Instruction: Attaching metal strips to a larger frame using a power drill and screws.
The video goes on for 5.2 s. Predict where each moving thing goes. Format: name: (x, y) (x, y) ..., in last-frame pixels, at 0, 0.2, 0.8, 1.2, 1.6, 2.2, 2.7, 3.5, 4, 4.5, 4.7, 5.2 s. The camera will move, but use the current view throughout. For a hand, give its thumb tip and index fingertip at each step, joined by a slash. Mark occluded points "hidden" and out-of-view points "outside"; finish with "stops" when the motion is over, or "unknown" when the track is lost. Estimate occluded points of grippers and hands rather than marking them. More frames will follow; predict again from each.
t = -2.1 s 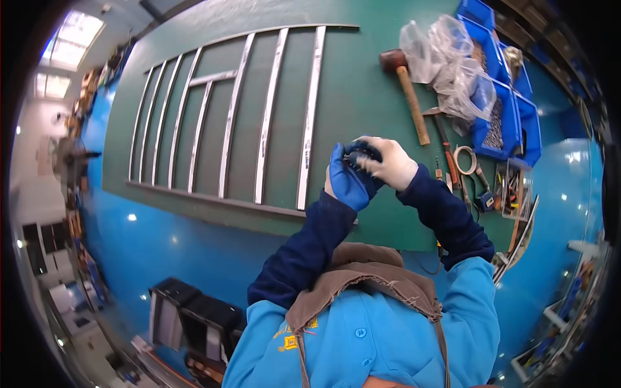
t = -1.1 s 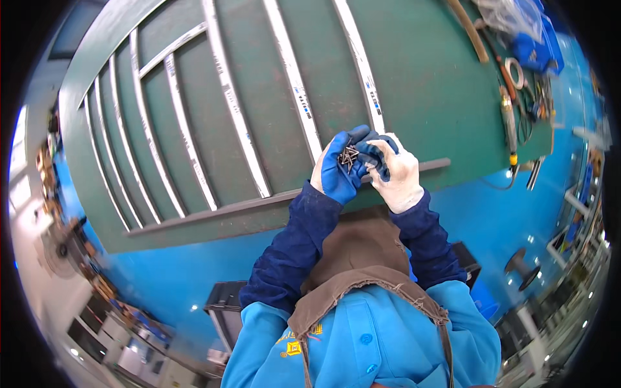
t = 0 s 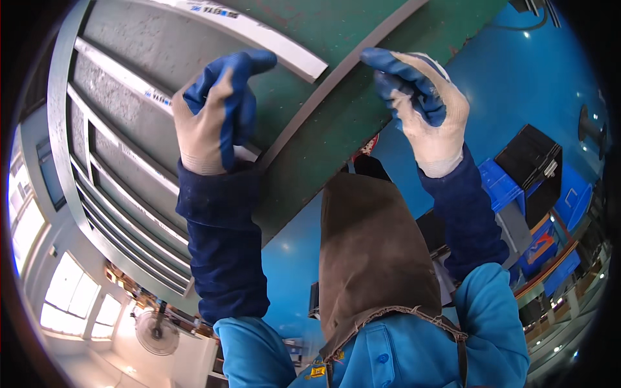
long gray metal strip: (301, 116) (301, 116) (301, 116) (309, 102) (311, 104) (307, 106) (311, 106) (296, 128) stops
left hand: (232, 83)/(242, 57) (266, 89)/(259, 49) (311, 54)/(316, 13) (281, 53)/(290, 18) (295, 46)/(309, 6) (302, 56)/(314, 13) (300, 59)/(307, 16) (305, 41)/(306, 8) (234, 16)/(320, 8) (224, 15)/(323, 15) (232, 14)/(321, 29) (296, 56)/(287, 16)
right hand: (377, 98)/(386, 52) (385, 82)/(387, 53) (382, 84)/(387, 57) (370, 78)/(376, 33) (367, 76)/(370, 32) (376, 72)/(354, 26) (380, 71)/(350, 27) (339, 79)/(308, 42) (332, 72)/(309, 37) (323, 70)/(298, 36) (305, 78)/(284, 39) (372, 93)/(374, 51)

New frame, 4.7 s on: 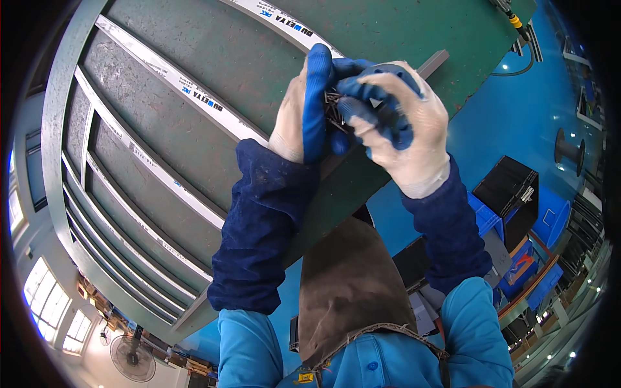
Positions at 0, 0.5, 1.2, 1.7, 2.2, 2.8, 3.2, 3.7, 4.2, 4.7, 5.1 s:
handful of screws: (334, 109) hidden hidden hidden (337, 118) (268, 168) hidden hidden hidden hidden hidden
long gray metal strip: (331, 166) (331, 166) (335, 151) (334, 150) (340, 155) stops
silver screw: hidden (389, 125) (377, 123) (365, 110) (376, 110) stops
silver screw: hidden hidden hidden hidden hidden (289, 153) (311, 176) (321, 173) (325, 167) (324, 175) (333, 175)
left hand: (312, 50)/(366, 80) (332, 98)/(332, 60) (344, 95)/(351, 55) (357, 96)/(358, 53) (350, 87)/(377, 76) (267, 137)/(286, 126) (299, 180)/(289, 151) (271, 164)/(275, 128) (279, 163)/(279, 128) (277, 172)/(277, 131) (293, 163)/(288, 113)
right hand: (353, 122)/(350, 87) (392, 139)/(403, 105) (378, 133)/(388, 93) (382, 124)/(382, 85) (390, 151)/(398, 105) (327, 151)/(293, 131) (332, 186)/(324, 169) (340, 181)/(335, 168) (347, 181)/(336, 160) (336, 179)/(335, 167) (350, 186)/(350, 169)

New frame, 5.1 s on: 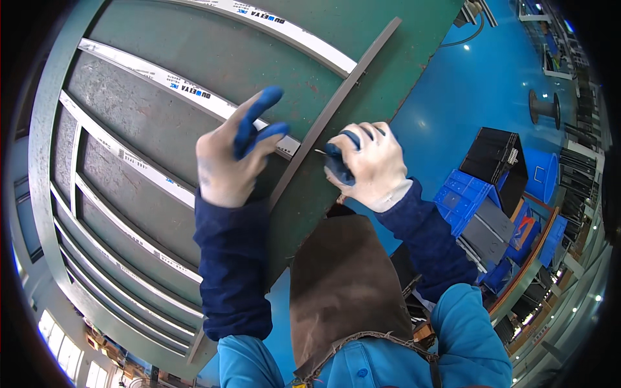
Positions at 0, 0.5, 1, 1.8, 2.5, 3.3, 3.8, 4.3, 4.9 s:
silver screw: (320, 151) (355, 58) (365, 67) (365, 97) (353, 110) (353, 110) (346, 125) (336, 145) (306, 148)
left hand: (280, 142)/(268, 93) (315, 95)/(323, 49) (321, 94)/(329, 48) (321, 87)/(326, 47) (317, 80)/(326, 50) (329, 79)/(328, 43) (319, 64)/(307, 35) (266, 152)/(255, 110) (269, 152)/(258, 113)
right hand: (339, 162)/(336, 141) (370, 83)/(375, 58) (368, 87)/(370, 60) (370, 113)/(376, 91) (358, 106)/(368, 81) (361, 104)/(371, 77) (358, 122)/(358, 97) (338, 165)/(342, 141) (321, 157)/(320, 130)

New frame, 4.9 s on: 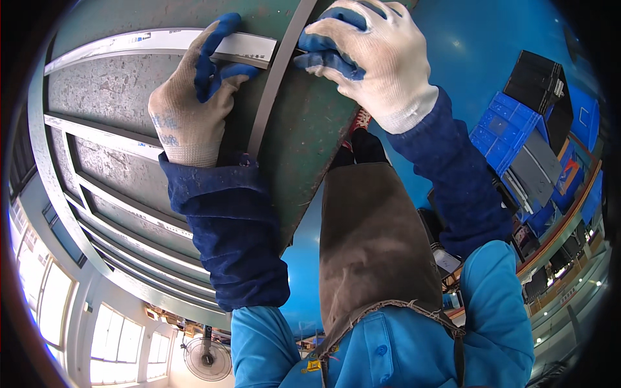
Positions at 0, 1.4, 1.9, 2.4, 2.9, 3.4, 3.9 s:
handful of screws: hidden (212, 99) (226, 89) (173, 110) hidden hidden hidden
silver screw: hidden hidden (213, 72) (314, 61) (295, 71) (300, 68) hidden
left hand: (252, 69)/(222, 26) (187, 63)/(221, 21) (177, 49)/(238, 44) (141, 85)/(172, 34) (247, 72)/(226, 26) (262, 66)/(234, 22) (249, 71)/(242, 26)
right hand: (330, 61)/(314, 24) (276, 77)/(233, 46) (265, 76)/(230, 49) (340, 89)/(335, 65) (326, 78)/(302, 49) (328, 72)/(308, 40) (320, 78)/(308, 44)

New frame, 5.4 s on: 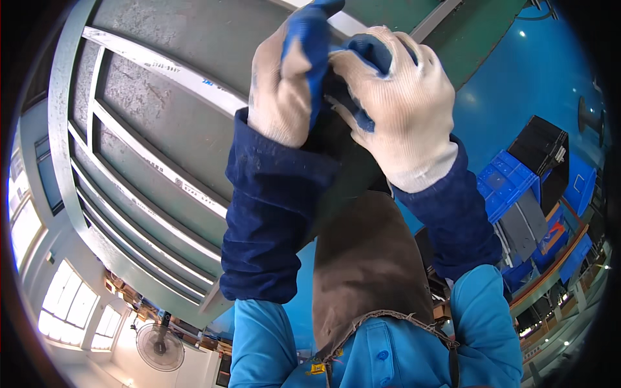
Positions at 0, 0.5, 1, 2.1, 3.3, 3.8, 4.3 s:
silver screw: hidden (352, 142) (335, 140) (343, 131) hidden hidden hidden
left hand: (326, 42)/(335, 9) (283, 153)/(266, 108) (288, 142)/(279, 96) (284, 140)/(286, 103) (255, 155)/(280, 109) (269, 145)/(276, 102) (280, 148)/(284, 133)
right hand: (357, 83)/(349, 39) (360, 168)/(368, 146) (346, 153)/(353, 138) (348, 145)/(349, 120) (320, 168)/(328, 151) (297, 145)/(276, 125) (322, 156)/(320, 144)

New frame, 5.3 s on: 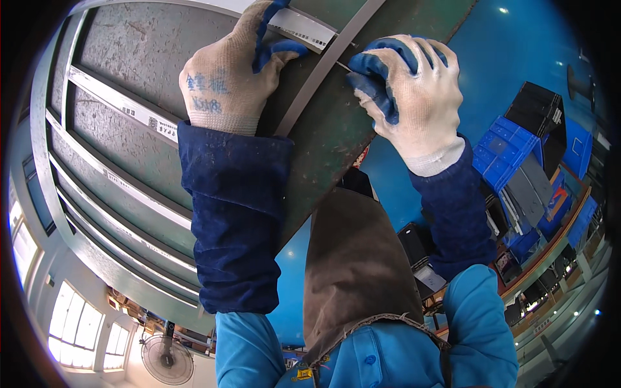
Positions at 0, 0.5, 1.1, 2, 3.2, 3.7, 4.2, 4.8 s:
left hand: (276, 53)/(274, 9) (279, 51)/(274, 10) (277, 52)/(269, 9) (124, 168)/(157, 99) (266, 220)/(255, 210) (234, 148)/(215, 112) (240, 152)/(230, 114) (244, 148)/(223, 112)
right hand: (365, 83)/(363, 57) (355, 79)/(358, 51) (348, 78)/(371, 19) (250, 153)/(231, 108) (292, 212)/(284, 205) (318, 152)/(311, 133) (314, 151)/(299, 132) (317, 148)/(309, 126)

